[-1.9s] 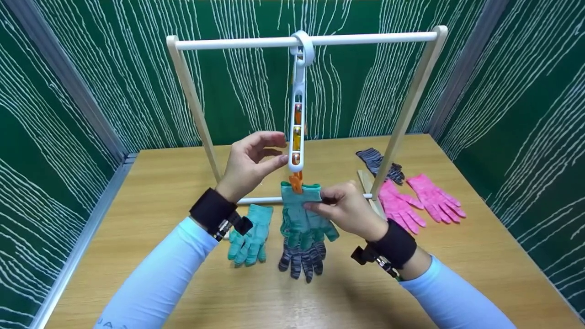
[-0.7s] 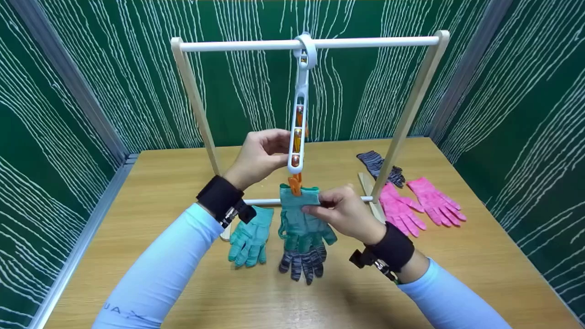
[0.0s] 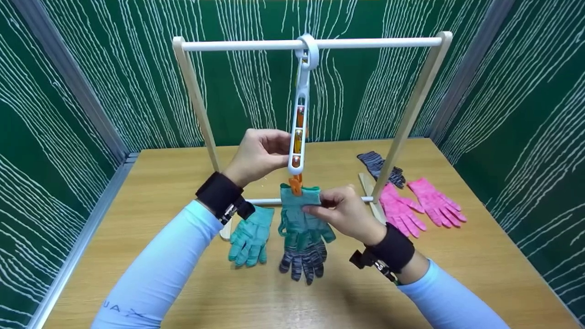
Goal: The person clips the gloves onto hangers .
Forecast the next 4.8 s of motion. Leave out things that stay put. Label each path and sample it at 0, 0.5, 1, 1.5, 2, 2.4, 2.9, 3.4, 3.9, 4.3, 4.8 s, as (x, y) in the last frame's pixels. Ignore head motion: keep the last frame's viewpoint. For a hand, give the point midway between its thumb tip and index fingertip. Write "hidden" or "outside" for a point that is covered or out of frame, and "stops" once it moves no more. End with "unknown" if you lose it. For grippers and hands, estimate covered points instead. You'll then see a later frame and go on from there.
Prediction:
teal glove: (303, 218) (304, 213) (295, 205) (291, 206) (287, 208) stops
left hand: (311, 148) (310, 150) (307, 149) (304, 149) (301, 148) stops
right hand: (315, 204) (318, 202) (325, 193) (331, 192) (328, 200) (324, 211) (323, 219) (317, 231) stops

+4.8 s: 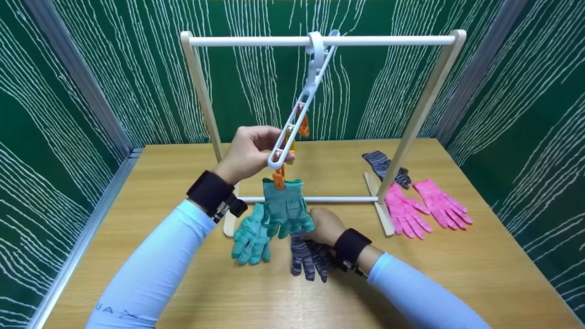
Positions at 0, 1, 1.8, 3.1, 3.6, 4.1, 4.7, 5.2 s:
dark striped glove: (310, 251) (311, 250) (316, 243) (317, 219) (314, 207) (312, 199) (312, 193) (312, 189)
right hand: (319, 231) (320, 229) (325, 224) (329, 202) (326, 196) (324, 192) (324, 185) (325, 182)

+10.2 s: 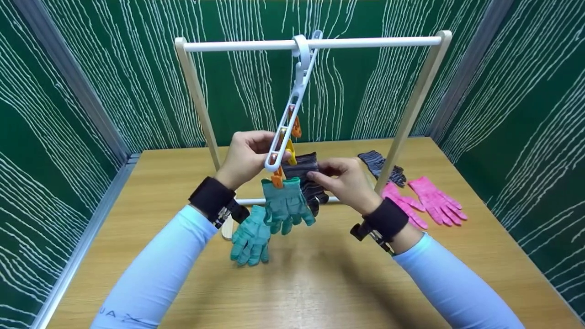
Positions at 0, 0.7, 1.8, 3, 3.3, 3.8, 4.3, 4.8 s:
left hand: (300, 146) (301, 146) (297, 124) (309, 124) stops
right hand: (321, 171) (326, 173) (326, 175) (324, 178) (324, 178) (326, 177) (335, 172) (353, 167)

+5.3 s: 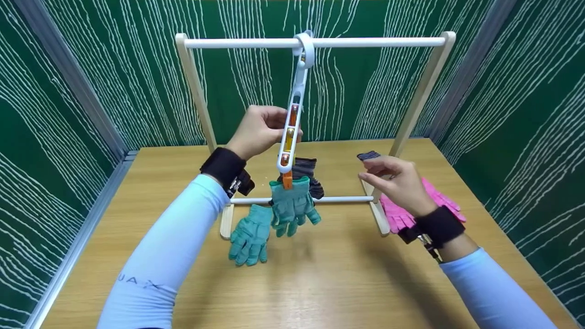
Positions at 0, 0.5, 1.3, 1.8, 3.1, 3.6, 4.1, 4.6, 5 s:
right hand: (373, 170) (390, 172) (404, 184) (409, 185) (408, 194) (405, 199) stops

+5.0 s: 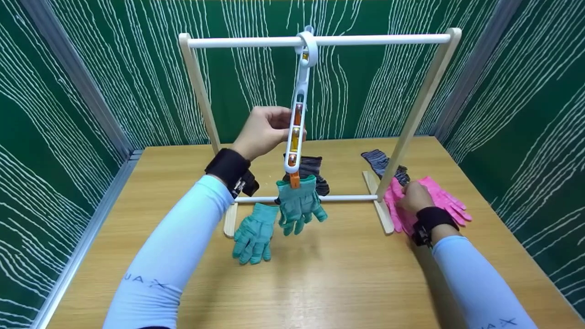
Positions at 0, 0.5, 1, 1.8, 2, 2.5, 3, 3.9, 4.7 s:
pink glove: (399, 207) (400, 206) (405, 203) (416, 192) (418, 191) (420, 183) (420, 178) (420, 174) (400, 170)
right hand: (411, 201) (413, 199) (419, 197) (429, 182) (430, 181) (430, 173) (433, 168) (434, 165) (414, 159)

